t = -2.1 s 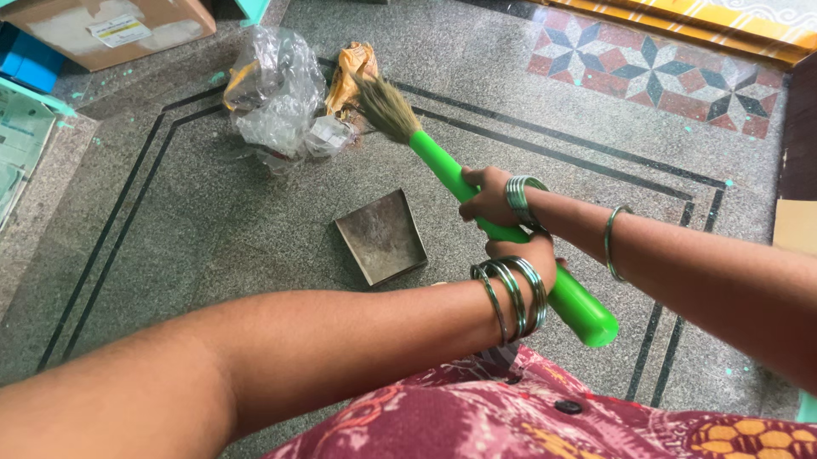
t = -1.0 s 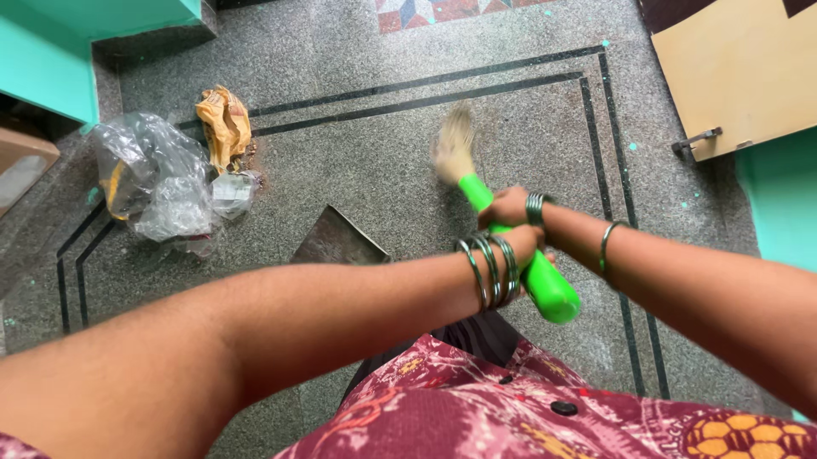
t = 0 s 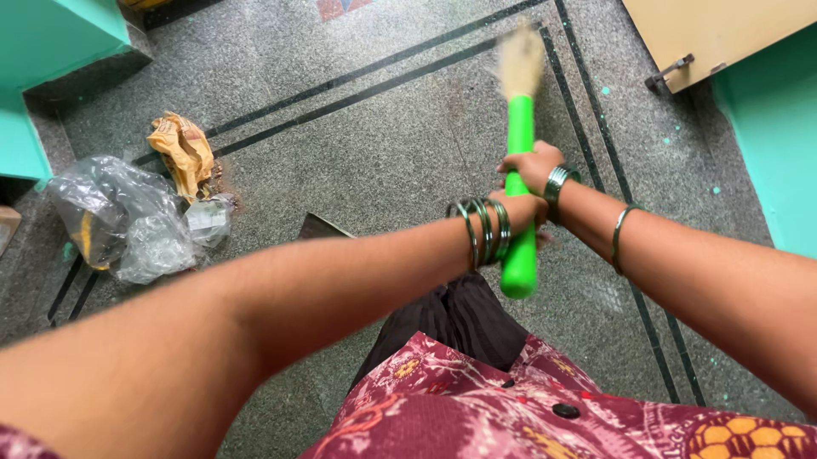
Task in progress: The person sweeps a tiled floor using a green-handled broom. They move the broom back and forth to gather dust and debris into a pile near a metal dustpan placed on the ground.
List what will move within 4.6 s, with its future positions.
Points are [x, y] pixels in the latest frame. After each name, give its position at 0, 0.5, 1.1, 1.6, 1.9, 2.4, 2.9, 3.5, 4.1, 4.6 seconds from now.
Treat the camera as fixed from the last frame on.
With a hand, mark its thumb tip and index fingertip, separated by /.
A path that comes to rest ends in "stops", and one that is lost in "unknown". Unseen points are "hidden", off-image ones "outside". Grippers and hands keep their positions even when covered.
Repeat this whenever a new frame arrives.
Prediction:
green-handled grass broom: [521, 143] [495, 180] [430, 166] [508, 164] [457, 190] [406, 187] [471, 175] [532, 168] [443, 204] [408, 212]
left hand: [545, 214]/[525, 206] [527, 233]/[526, 238] [521, 211]/[501, 222] [559, 220]/[557, 222] [538, 243]/[518, 256] [501, 229]/[482, 245] [540, 229]/[535, 241] [551, 247]/[544, 254] [517, 244]/[515, 257] [507, 237]/[494, 259]
right hand: [501, 167]/[513, 157] [479, 200]/[482, 199] [437, 190]/[427, 175] [496, 192]/[503, 184] [458, 218]/[450, 189] [415, 221]/[409, 163] [467, 201]/[469, 182] [511, 197]/[519, 192] [447, 240]/[450, 220] [428, 243]/[409, 199]

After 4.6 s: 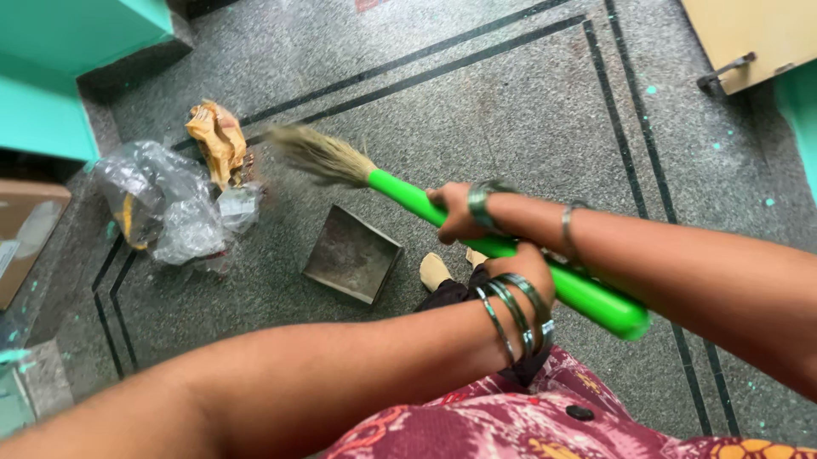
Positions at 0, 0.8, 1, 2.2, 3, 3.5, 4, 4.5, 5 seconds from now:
green-handled grass broom: [426, 208] [453, 183] [511, 175] [453, 191] [556, 176] [456, 195] [538, 150] [502, 190] [497, 165]
left hand: [528, 238]/[513, 260] [561, 232]/[528, 249] [587, 248]/[569, 254] [553, 236]/[546, 241] [607, 222]/[604, 229] [548, 219]/[542, 226] [586, 232]/[583, 244] [580, 237]/[577, 249] [571, 225]/[566, 240]
right hand: [446, 240]/[429, 194] [463, 219]/[453, 173] [502, 205]/[502, 177] [462, 221]/[454, 184] [541, 195]/[560, 190] [463, 222]/[453, 201] [521, 182]/[530, 168] [501, 221]/[507, 203] [489, 190]/[491, 163]

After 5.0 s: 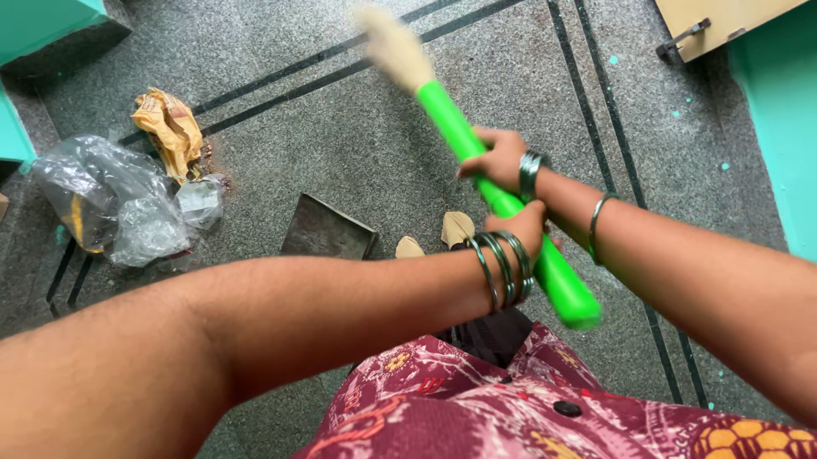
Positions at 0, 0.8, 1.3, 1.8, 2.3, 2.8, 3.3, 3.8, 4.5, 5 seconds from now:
green-handled grass broom: [467, 145] [532, 159] [450, 152] [410, 156] [534, 96] [487, 153] [398, 191] [485, 105] [454, 162] [416, 167]
left hand: [543, 204]/[538, 219] [548, 208]/[545, 216] [518, 201]/[518, 213] [522, 188]/[518, 198] [558, 157]/[555, 162] [537, 212]/[537, 223] [516, 208]/[506, 229] [538, 178]/[532, 188] [521, 215]/[510, 225] [528, 194]/[519, 213]
right hand: [460, 172]/[461, 145] [506, 169]/[513, 174] [446, 179]/[456, 173] [418, 185]/[412, 168] [510, 110]/[525, 106] [472, 179]/[486, 173] [412, 216]/[398, 187] [469, 128]/[476, 116] [448, 189]/[452, 181] [422, 192]/[412, 165]

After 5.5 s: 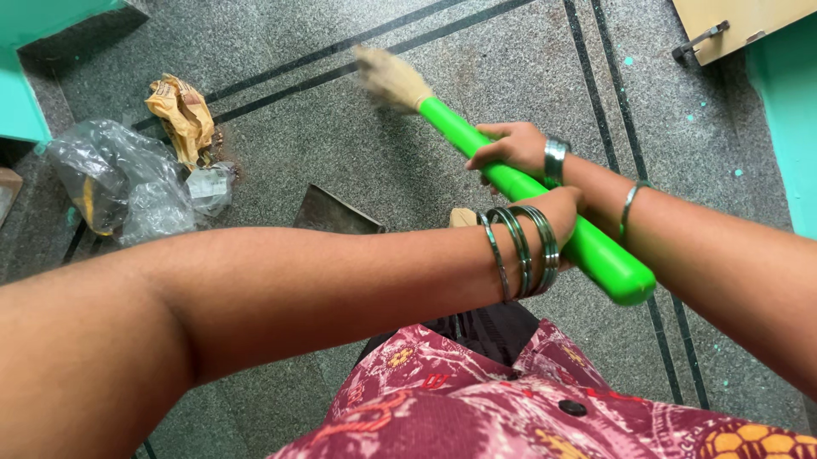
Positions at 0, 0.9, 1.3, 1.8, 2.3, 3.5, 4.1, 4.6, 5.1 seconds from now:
green-handled grass broom: [468, 140] [539, 149] [460, 143] [437, 137] [550, 107] [418, 142] [516, 123] [541, 142] [416, 175]
left hand: [582, 193]/[559, 211] [577, 195]/[572, 211] [541, 191]/[535, 197] [554, 189]/[533, 202] [567, 171]/[561, 174] [532, 172]/[531, 186] [557, 215]/[555, 213] [571, 206]/[568, 209] [535, 203]/[538, 209]
right hand: [470, 165]/[462, 144] [521, 166]/[534, 163] [459, 170]/[459, 153] [443, 167]/[434, 128] [527, 127]/[536, 122] [431, 177]/[418, 131] [498, 146]/[506, 132] [521, 156]/[533, 155] [430, 200]/[421, 175]

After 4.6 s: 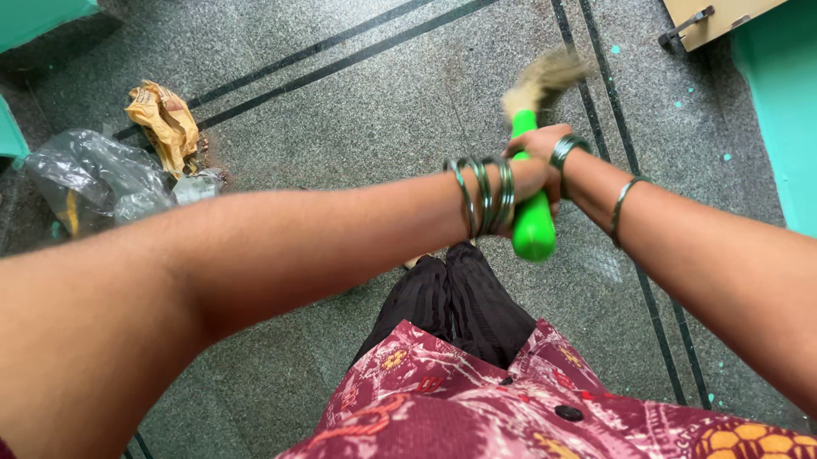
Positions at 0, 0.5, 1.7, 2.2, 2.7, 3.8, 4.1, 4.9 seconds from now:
green-handled grass broom: [525, 135] [400, 173] [527, 131] [397, 167] [464, 89] [397, 157] [419, 112] [501, 132]
left hand: [556, 198]/[554, 201] [520, 197]/[524, 202] [567, 178]/[561, 183] [531, 175]/[535, 187] [545, 157]/[538, 164] [521, 173]/[522, 184] [536, 169]/[531, 184] [565, 158]/[556, 166]
right hand: [506, 149]/[518, 149] [415, 198]/[406, 173] [505, 149]/[519, 144] [411, 185]/[402, 161] [452, 110]/[453, 85] [405, 173]/[403, 172] [418, 133]/[410, 117] [490, 142]/[505, 141]

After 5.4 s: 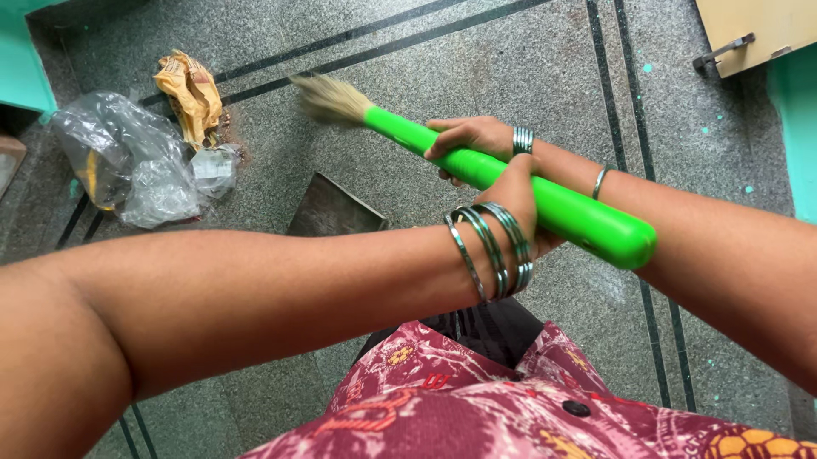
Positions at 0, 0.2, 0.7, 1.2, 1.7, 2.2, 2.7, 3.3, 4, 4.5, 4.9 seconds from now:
green-handled grass broom: [423, 140] [428, 115] [550, 95] [491, 159] [441, 160] [569, 191] [529, 196] [452, 148] [601, 174] [574, 157] [480, 149]
left hand: [532, 152]/[530, 186] [532, 146]/[526, 184] [567, 145]/[561, 164] [545, 197]/[548, 211] [550, 215]/[552, 230] [550, 239]/[538, 245] [534, 234]/[529, 246] [523, 212]/[519, 225] [587, 206]/[577, 217] [591, 207]/[583, 213] [571, 209]/[573, 221]
right hand: [429, 154]/[414, 138] [432, 133]/[424, 97] [536, 100]/[542, 96] [485, 173]/[496, 173] [440, 176]/[440, 177] [555, 183]/[556, 190] [512, 196]/[508, 198] [450, 158]/[449, 163] [587, 156]/[591, 163] [549, 166]/[559, 165] [475, 174]/[476, 163]

